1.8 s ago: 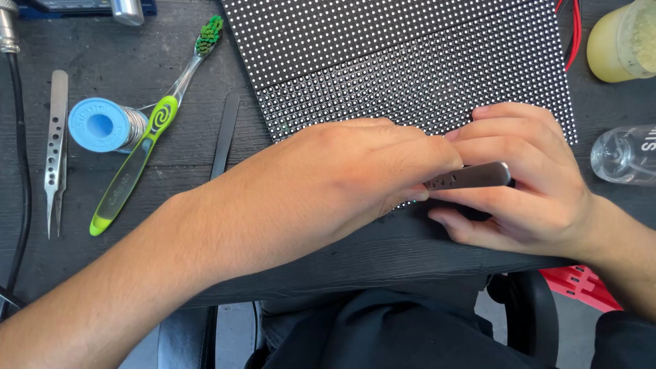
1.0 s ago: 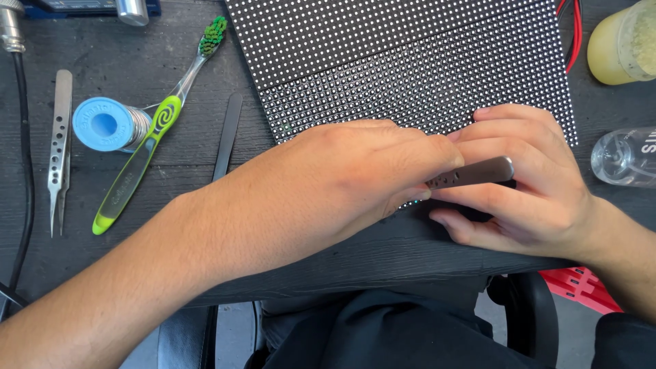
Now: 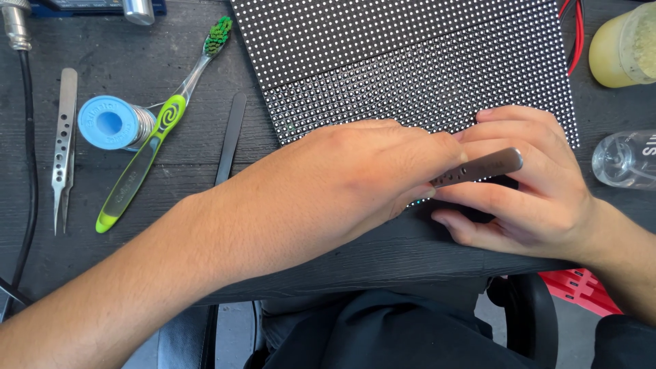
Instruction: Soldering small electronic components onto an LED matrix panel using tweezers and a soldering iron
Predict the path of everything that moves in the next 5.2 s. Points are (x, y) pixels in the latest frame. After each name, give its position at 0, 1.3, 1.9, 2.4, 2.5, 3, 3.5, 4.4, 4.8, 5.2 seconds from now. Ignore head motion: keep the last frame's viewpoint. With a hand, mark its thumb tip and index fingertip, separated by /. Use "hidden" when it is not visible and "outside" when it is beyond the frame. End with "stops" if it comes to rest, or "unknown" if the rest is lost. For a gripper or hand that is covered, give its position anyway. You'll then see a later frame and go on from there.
curved silver perforated tweezers: (449, 176) (450, 180) (448, 180) (448, 181) (447, 183) (445, 184) (444, 184) (448, 181) (509, 129) hidden
left hand: (448, 192)/(478, 173) (440, 200)/(484, 170) (443, 196)/(475, 178) (443, 197)/(463, 180) (442, 200)/(472, 171) (441, 201)/(468, 176) (442, 201)/(465, 184) (426, 196)/(482, 161) (453, 154)/(485, 122) (197, 271)/(191, 222)
right hand: (436, 213)/(438, 187) (436, 214)/(437, 188) (434, 214)/(439, 190) (437, 215)/(437, 189) (435, 214)/(439, 190) (436, 214)/(435, 191) (436, 212)/(435, 189) (442, 215)/(439, 191) (492, 213)/(494, 203) (498, 236)/(530, 210)

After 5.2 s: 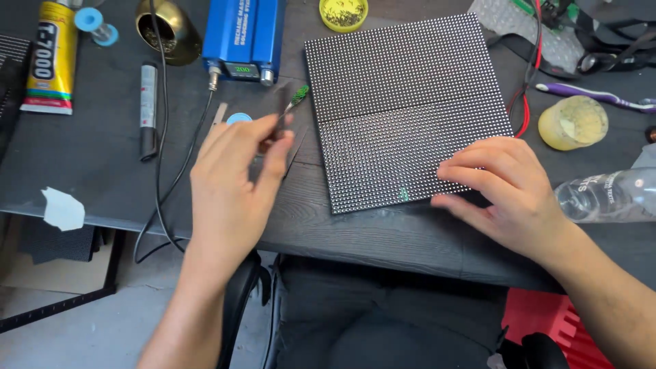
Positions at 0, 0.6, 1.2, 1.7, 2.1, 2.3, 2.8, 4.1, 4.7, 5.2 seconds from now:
curved silver perforated tweezers: (279, 118) (355, 182) (365, 172) (357, 173) (353, 208) (355, 204) (262, 158) (248, 165) stops
straight silver perforated tweezers: (218, 116) (218, 116) (218, 116) (218, 116) (218, 116) (218, 116) (218, 116) (379, 195) (381, 185) (381, 186)
tub of yellow flux paste: (573, 123) (573, 123) (573, 123) (585, 115) (432, 165) (434, 172) (439, 178) (423, 192) stops
clear plastic spray bottle: (613, 197) (634, 187) outside stops
left hand: (286, 140)/(288, 126) (382, 185)/(392, 169) (388, 188)/(399, 170) (372, 184)/(382, 166) (364, 200)/(370, 184) (363, 193)/(367, 174) (256, 174)/(246, 162) (400, 192)/(401, 188) (388, 187)/(389, 197) (390, 188)/(390, 196)
right hand: (432, 197)/(443, 176) outside outside (566, 141)/(647, 82) (412, 186)/(439, 126) (411, 193)/(434, 129) (415, 200)/(432, 137) (413, 210)/(430, 154) (414, 210)/(427, 156) (411, 208)/(426, 157)

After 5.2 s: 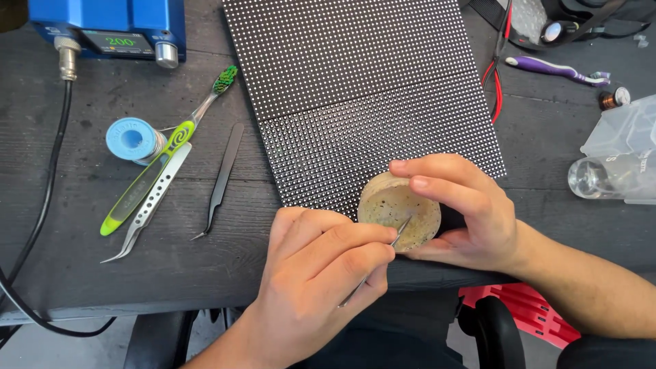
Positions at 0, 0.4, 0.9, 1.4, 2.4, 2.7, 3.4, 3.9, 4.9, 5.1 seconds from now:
straight silver perforated tweezers: (376, 261) (376, 262) (363, 280) (390, 266) (391, 257) (391, 259) (380, 289) (360, 298) (380, 266) (380, 266)
tub of yellow flux paste: (400, 212) (400, 212) (440, 149) (426, 136) stops
left hand: (377, 237)/(382, 257) (378, 238)/(382, 257) (363, 305)/(353, 307) (405, 271)/(410, 279) (399, 253)/(409, 260) (399, 254)/(409, 260) (412, 280)/(408, 286) (391, 317)/(402, 321) unknown
right hand: (398, 248)/(418, 187) (398, 247)/(419, 186) (418, 186)/(472, 114) (450, 197)/(478, 149) (482, 305)/(443, 274) (465, 309)/(430, 271) (416, 284)/(425, 239) (419, 280)/(442, 271) (427, 323)/(425, 318) (422, 318)/(412, 312)

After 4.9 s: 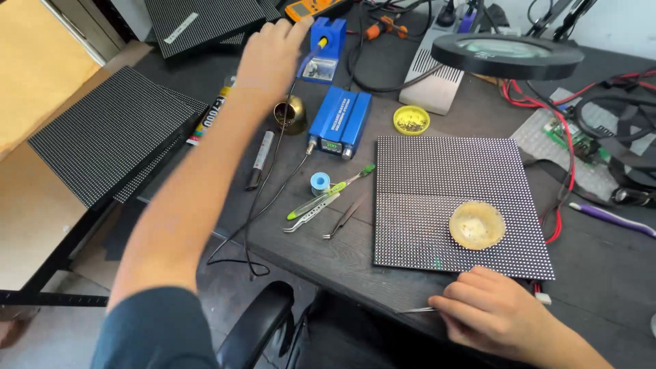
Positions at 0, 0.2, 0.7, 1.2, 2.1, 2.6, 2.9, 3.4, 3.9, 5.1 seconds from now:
blue spool of solder wire: (321, 183) (321, 183) (321, 183) (321, 183) (321, 183) (311, 173) (405, 216) (463, 278) (462, 277) (462, 283)
blue and yellow soldering iron: (316, 50) (314, 52) (243, 63) (245, 110) (209, 122) (225, 190) (292, 196) (360, 221) (370, 233) (372, 236)
left hand: (295, 52)/(307, 20) (296, 69)/(314, 34) (236, 56)/(250, 58) (245, 110)/(260, 114) (206, 124)/(224, 113) (227, 220)/(225, 200) (294, 217)/(294, 211) (336, 222)/(337, 219) (347, 222)/(354, 219) (351, 222)/(357, 221)
right hand: (436, 308)/(434, 301) (435, 310)/(430, 305) (424, 311)/(421, 302) (409, 319)/(414, 307) (313, 209)/(316, 186) (286, 185)/(295, 168) (386, 233)/(396, 214) (449, 268)/(454, 259) (459, 265)/(457, 256) (463, 267)/(452, 259)

